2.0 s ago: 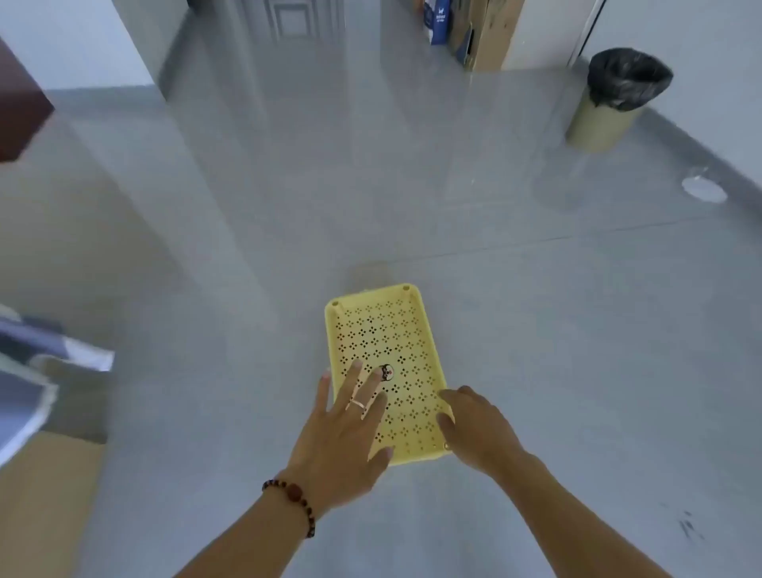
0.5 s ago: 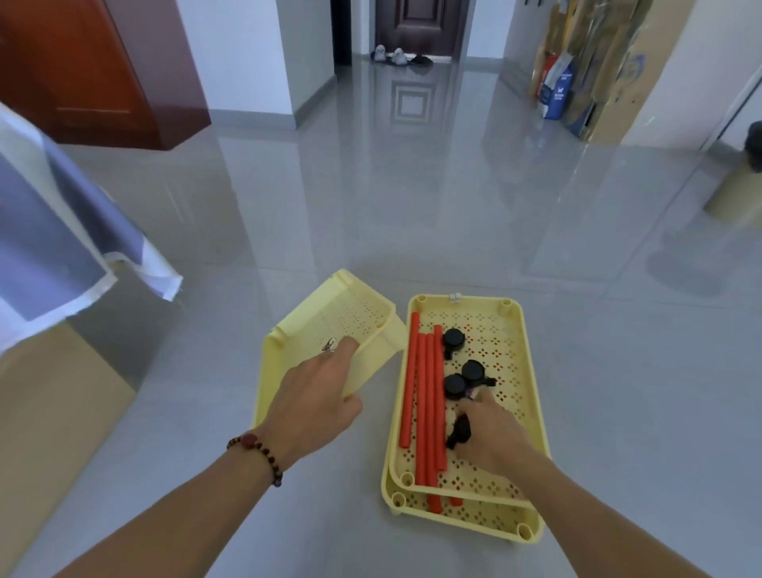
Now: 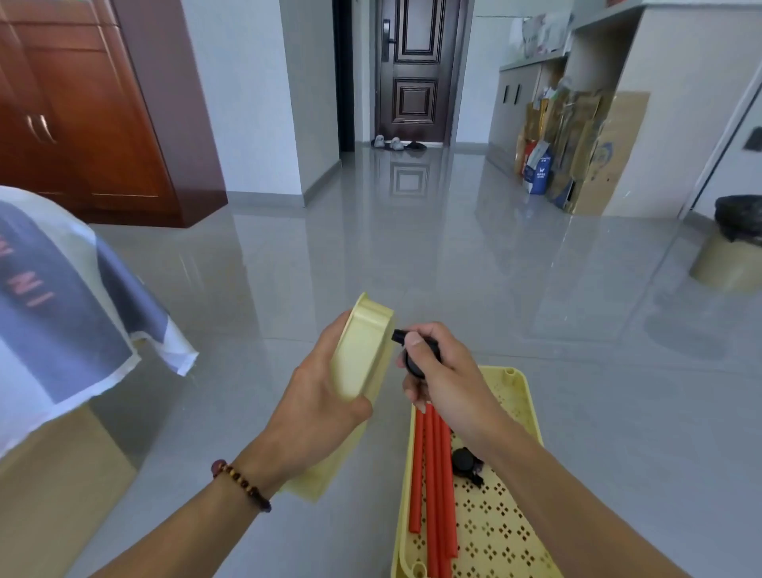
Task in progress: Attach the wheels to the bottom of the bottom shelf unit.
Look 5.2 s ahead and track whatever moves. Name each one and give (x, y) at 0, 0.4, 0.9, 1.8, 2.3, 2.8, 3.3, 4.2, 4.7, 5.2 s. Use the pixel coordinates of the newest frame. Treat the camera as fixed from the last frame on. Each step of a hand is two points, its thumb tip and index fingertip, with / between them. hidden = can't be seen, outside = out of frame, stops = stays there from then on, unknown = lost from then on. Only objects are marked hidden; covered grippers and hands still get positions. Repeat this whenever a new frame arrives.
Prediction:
yellow perforated tray with dog sticker: (351, 387) (359, 383) (368, 377) (366, 388) (308, 396) (345, 419) (349, 408) (336, 376) (351, 358) (347, 344)
black caster wheel: (419, 353) (430, 331) (432, 324) (419, 335) (403, 366) (440, 409) (440, 387) (367, 269) (378, 255) (375, 248)
black caster wheel: (466, 464) (466, 464) (466, 464) (466, 464) (465, 462) (465, 461) (469, 458) (386, 381) (389, 381) (394, 376)
left hand: (363, 402)/(373, 308) (376, 396)/(377, 289) (385, 393)/(389, 286) (387, 401)/(382, 286) (366, 461)/(355, 351) (396, 437)/(380, 457) (388, 407)/(376, 438) (312, 333)/(326, 363) (325, 316)/(337, 339) (330, 314)/(343, 340)
right hand: (408, 334)/(397, 338) (414, 312)/(399, 315) (407, 313)/(413, 304) (439, 305)/(431, 347) (410, 357)/(394, 371) (469, 458)/(467, 451) (488, 501)/(480, 487) (382, 352)/(369, 365) (389, 359)/(364, 359) (383, 359)/(363, 350)

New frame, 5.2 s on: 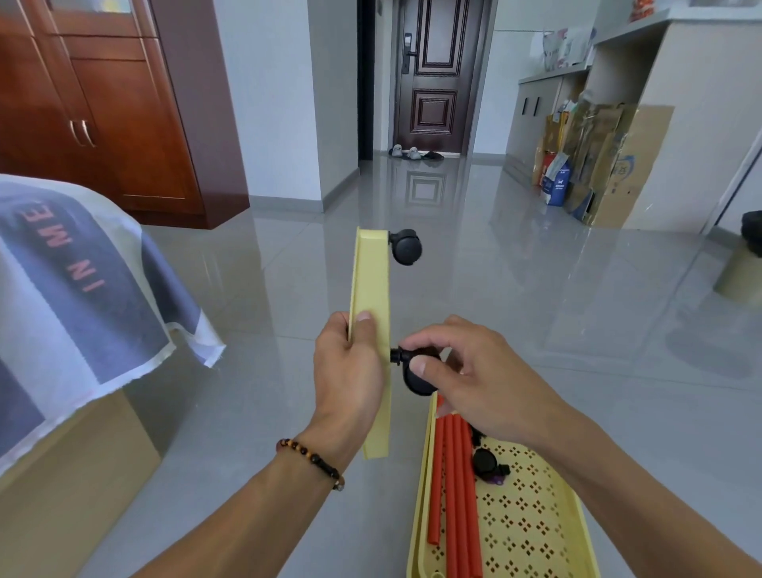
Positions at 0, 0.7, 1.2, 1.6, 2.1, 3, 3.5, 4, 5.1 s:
yellow perforated tray with dog sticker: (374, 340) (372, 319) (359, 342) (370, 432) (377, 437) (346, 445) (347, 449) (351, 452) (352, 456)
black caster wheel: (406, 247) (400, 237) (408, 286) hidden hidden (373, 403) (374, 417) (373, 423) (385, 433)
black caster wheel: (420, 371) (432, 356) (407, 382) (471, 393) (468, 391) (361, 332) (361, 344) (357, 348) (378, 349)
black caster wheel: (486, 464) (486, 464) (486, 464) (486, 464) (481, 463) (421, 414) (401, 379) (397, 385) (402, 392)
left hand: (361, 309)/(372, 334) (365, 306)/(370, 326) (381, 315)/(379, 339) (393, 474)/(388, 455) (402, 471)/(392, 464) (347, 404)/(337, 383) (344, 368)/(345, 366) (343, 351)/(353, 357) (357, 352)/(367, 364)
right hand: (412, 352)/(392, 343) (423, 336)/(419, 365) (412, 356)/(389, 385) (476, 378)/(459, 389) (480, 475)/(477, 454) (404, 399)/(412, 412) (397, 373)/(383, 353) (393, 382)/(382, 356) (385, 393)/(365, 371)

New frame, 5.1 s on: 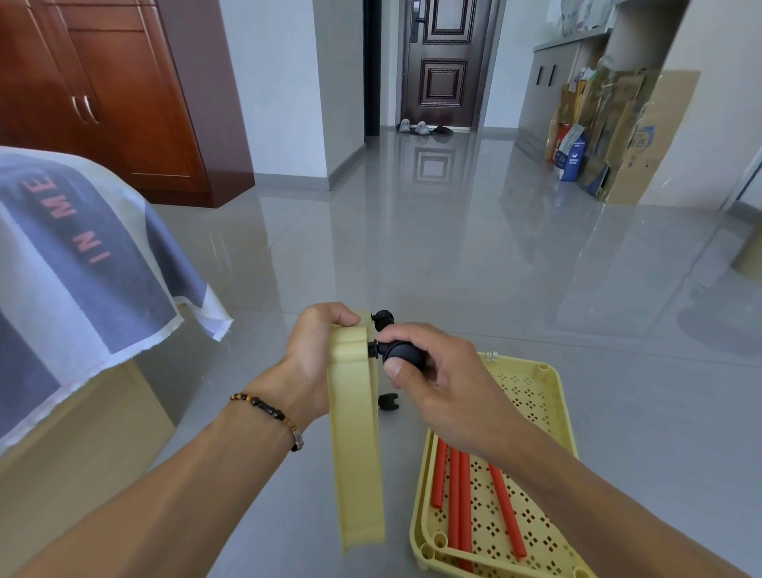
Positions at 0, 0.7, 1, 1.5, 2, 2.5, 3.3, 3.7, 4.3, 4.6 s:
yellow perforated tray with dog sticker: (356, 423) (374, 417) (384, 423) (379, 422) (355, 413) (402, 347) (379, 360) (393, 309) (378, 323) (378, 317)
black caster wheel: (388, 402) (395, 395) (399, 392) (393, 389) (378, 397) (353, 396) (322, 396) (348, 409) (408, 438) (399, 437)
black caster wheel: (382, 319) (361, 302) (373, 312) (367, 307) (363, 312) hidden hidden hidden (404, 345) (401, 348)
black caster wheel: (404, 356) (413, 349) (416, 346) (407, 337) (397, 347) (474, 348) (462, 348) (449, 278) (414, 201) (421, 195)
black caster wheel: (495, 396) (495, 396) (495, 396) (495, 396) (495, 396) (495, 396) (497, 419) (484, 343) (425, 300) (431, 296)
left hand: (361, 323)/(371, 335) (362, 318)/(370, 322) (362, 328)/(369, 332) (362, 318)/(363, 315) (365, 308)/(374, 322) (396, 403)/(384, 408) (428, 382)/(414, 391) (404, 313)/(394, 331) (380, 254)/(373, 273) (380, 251)/(378, 272)
right hand: (389, 362)/(368, 340) (410, 320)/(393, 349) (405, 322)/(389, 340) (395, 313)/(380, 320) (388, 326)/(377, 334) (485, 332)/(465, 352) (490, 423)/(505, 417) (468, 323)/(463, 347) (428, 271)/(422, 308) (427, 266)/(409, 298)

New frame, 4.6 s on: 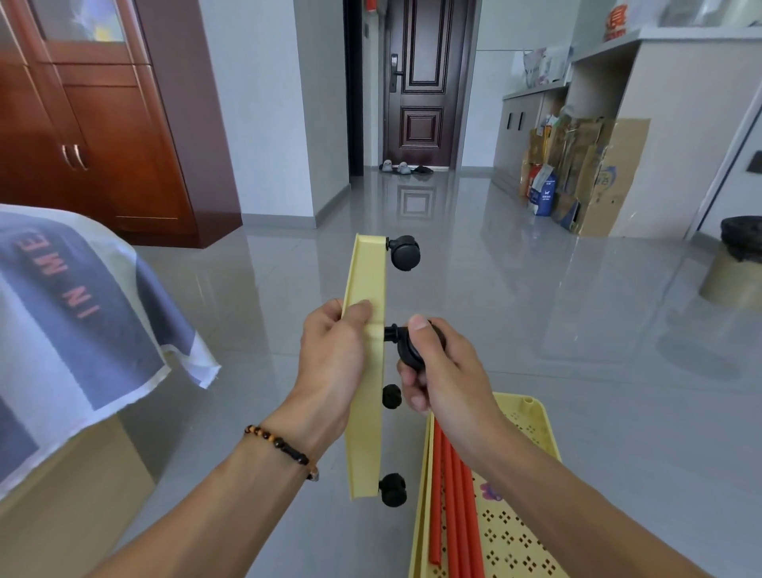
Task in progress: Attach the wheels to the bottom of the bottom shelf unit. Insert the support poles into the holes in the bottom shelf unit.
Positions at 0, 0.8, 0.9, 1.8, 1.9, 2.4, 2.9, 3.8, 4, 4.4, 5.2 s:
yellow perforated tray with dog sticker: (368, 365) (381, 365) (378, 361) (265, 453) (262, 467) (286, 503) (282, 505) (269, 499) (269, 499) (271, 494) (265, 489)
black caster wheel: (393, 489) (395, 490) (390, 483) hidden hidden hidden outside outside outside hidden hidden
black caster wheel: (418, 346) (438, 358) (438, 357) (386, 424) (384, 424) (412, 468) (401, 474) (371, 457) (371, 454) (370, 454) (364, 442)
red support pole: (472, 518) (472, 518) (472, 518) (472, 518) (472, 518) (467, 510) (452, 375) (393, 367) (391, 371) (388, 369) (382, 359)
left hand: (368, 301)/(367, 321) (382, 314)/(386, 327) (377, 312)/(379, 328) (322, 452)/(320, 450) (324, 451)/(319, 450) (376, 513)/(377, 485) (371, 529)/(373, 493) (350, 513)/(363, 478) (353, 508)/(360, 475) (352, 506)/(357, 474) (349, 491)/(352, 465)
right hand: (413, 315)/(398, 345) (424, 326)/(406, 351) (423, 326)/(405, 353) (401, 406)/(395, 433) (418, 418)/(422, 439) (467, 522)/(475, 534) (430, 422)/(431, 410) (393, 415)/(394, 414) (392, 419)/(392, 418) (384, 413)/(393, 415) (378, 402)/(386, 404)

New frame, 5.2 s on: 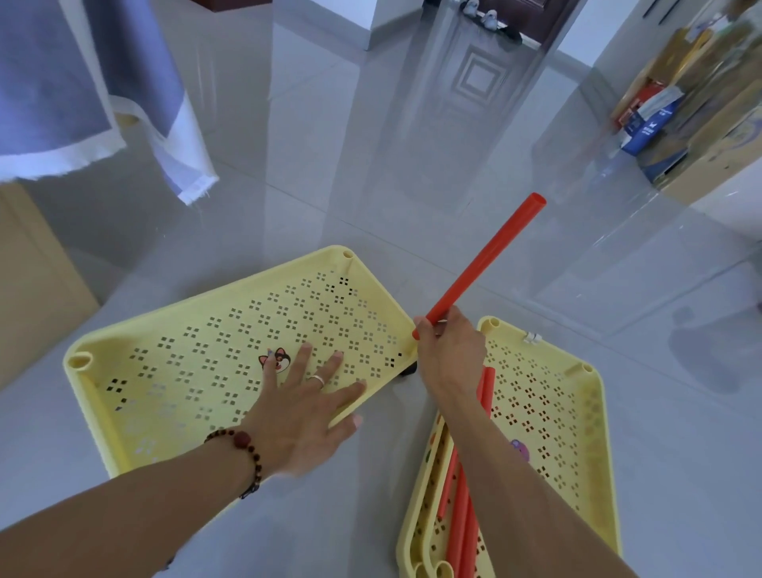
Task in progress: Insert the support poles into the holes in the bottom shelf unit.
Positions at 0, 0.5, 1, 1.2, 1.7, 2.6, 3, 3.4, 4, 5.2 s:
yellow perforated tray with dog sticker: (248, 369) (308, 370) (349, 368) (335, 355) (288, 364) (285, 364) (290, 358) (291, 354) (298, 341) (284, 438)
black caster wheel: hidden (324, 535) (391, 517) (394, 486) (390, 468) (393, 465) (400, 452) (407, 444) (427, 406) hidden
black caster wheel: hidden hidden hidden hidden (255, 534) hidden hidden hidden hidden (442, 508)
red support pole: (479, 267) (476, 217) (486, 208) (444, 185) (339, 160) (330, 157) (325, 150) (322, 148) (301, 140) (104, 282)
red support pole: (474, 501) (482, 475) (533, 449) (631, 429) (568, 397) (488, 371) (490, 357) (496, 350) (506, 304) (481, 275)
red support pole: (461, 501) (461, 501) (461, 501) (461, 501) (461, 501) (461, 501) (461, 501) (461, 501) (461, 501) (659, 414)
left hand: (360, 411)/(364, 374) (407, 395)/(388, 362) (385, 501)/(396, 431) (389, 471)/(385, 407) (358, 475)/(360, 411) (374, 469)/(364, 409) (385, 457)/(371, 399) (394, 450)/(375, 393) (427, 431)/(391, 378) (424, 522)/(420, 440)
right hand: (421, 312)/(428, 317) (475, 459)/(493, 458) (515, 448)/(517, 467) (554, 419)/(565, 415) (460, 415)/(458, 406) (424, 425)/(423, 423) (425, 406)/(427, 404) (427, 396)/(433, 397) (444, 349)/(453, 350) (527, 434)/(546, 418)

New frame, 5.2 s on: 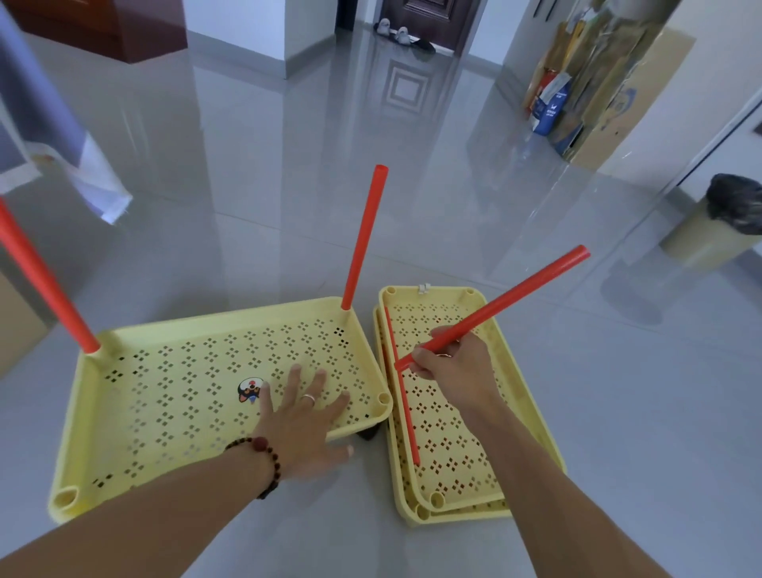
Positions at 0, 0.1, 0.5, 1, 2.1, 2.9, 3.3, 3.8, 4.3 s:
yellow perforated tray with dog sticker: (226, 399) (223, 398) (233, 389) (233, 386) (230, 370) (241, 345) (284, 342) (278, 333) (273, 323)
black caster wheel: (370, 431) (367, 436) (372, 422) (375, 415) (369, 377) (361, 339) hidden hidden hidden
black caster wheel: hidden hidden hidden hidden hidden hidden (272, 471) (303, 460) (320, 432)
black caster wheel: hidden hidden hidden hidden hidden hidden (161, 412) (174, 423) (178, 421)
red support pole: (38, 272) (34, 267) (44, 258) (37, 254) (30, 274) (37, 273) (95, 304) (140, 319) (163, 317)
red support pole: (364, 238) (365, 240) (366, 231) (362, 226) (343, 203) (315, 184) (307, 175) (265, 165) (234, 158)
red support pole: (492, 307) (481, 302) (451, 310) (433, 305) (407, 275) (396, 241) (405, 214) (366, 191) (338, 178)
red support pole: (402, 387) (402, 387) (402, 387) (402, 387) (402, 387) (411, 367) (492, 299) (400, 297) (381, 326)
left hand: (355, 443)/(349, 385) (350, 438)/(346, 389) (356, 418)/(350, 378) (356, 412)/(348, 372) (352, 376)/(339, 345) (285, 408)/(295, 353) (363, 395)/(339, 369) (324, 441)/(328, 389) (310, 411)/(317, 374)
right hand: (416, 352)/(431, 337) (411, 355)/(417, 347) (398, 372)/(397, 359) (393, 372)/(387, 363) (371, 332)/(380, 331) (414, 391)/(419, 388) (424, 337)/(438, 327) (345, 373)/(349, 371) (334, 399)/(328, 390)

